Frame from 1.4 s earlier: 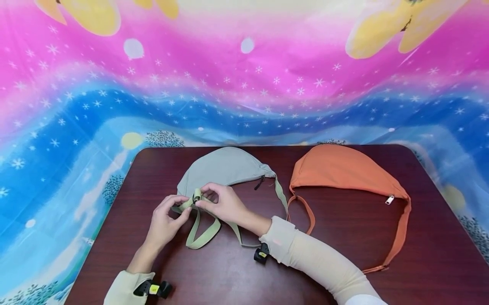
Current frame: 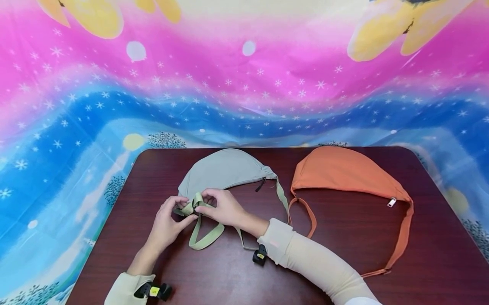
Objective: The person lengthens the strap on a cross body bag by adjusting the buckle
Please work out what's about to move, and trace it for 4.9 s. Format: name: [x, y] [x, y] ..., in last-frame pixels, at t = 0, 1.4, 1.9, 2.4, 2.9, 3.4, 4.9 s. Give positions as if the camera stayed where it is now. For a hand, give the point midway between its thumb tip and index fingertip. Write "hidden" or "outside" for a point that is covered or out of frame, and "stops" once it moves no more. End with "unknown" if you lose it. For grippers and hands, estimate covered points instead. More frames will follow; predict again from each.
right hand: [198, 206] [196, 208] [197, 209] [197, 205] [213, 207] [217, 219] [253, 220]

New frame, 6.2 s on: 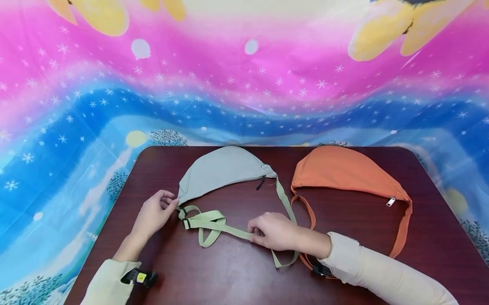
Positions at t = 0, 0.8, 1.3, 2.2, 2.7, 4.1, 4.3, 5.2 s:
left hand: [178, 201] [180, 206] [180, 207] [171, 193] [169, 184] [168, 186] [167, 186] [183, 175]
right hand: [253, 242] [243, 241] [225, 232] [233, 266] [241, 280] [204, 266] [205, 261] [230, 240]

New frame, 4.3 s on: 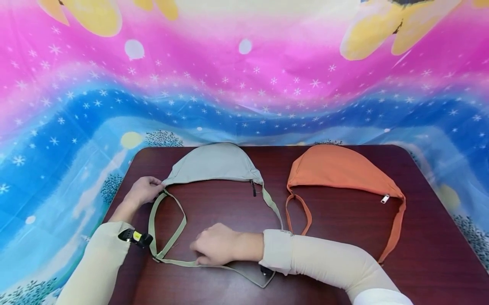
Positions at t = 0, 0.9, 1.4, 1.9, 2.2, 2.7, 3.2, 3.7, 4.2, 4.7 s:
left hand: [163, 187] [179, 176] [219, 184] [266, 199] [298, 214] [344, 246] [367, 269] [359, 271] [354, 255] [348, 230]
right hand: [202, 261] [227, 240] [274, 230] [324, 228] [349, 235] [371, 254] [379, 271] [379, 267] [376, 249] [377, 234]

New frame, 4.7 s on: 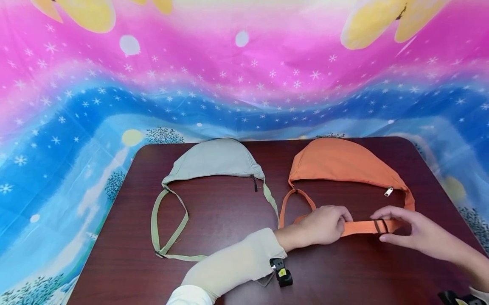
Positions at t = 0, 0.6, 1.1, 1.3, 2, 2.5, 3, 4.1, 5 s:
left hand: [351, 225] [363, 219] [370, 213] [372, 212] [372, 202] [372, 207] [372, 207] [370, 208] [370, 199]
right hand: [380, 228] [380, 210] [383, 203] [384, 201] [387, 200] [385, 200] [380, 202] [386, 197] [389, 197]

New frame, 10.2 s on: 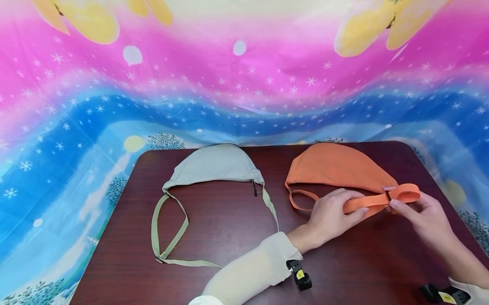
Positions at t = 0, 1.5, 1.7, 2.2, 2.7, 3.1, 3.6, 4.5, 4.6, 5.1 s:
right hand: [392, 196] [385, 196] [380, 198] [383, 197] [380, 198] [379, 200] [377, 200] [389, 196] [393, 193] [377, 206]

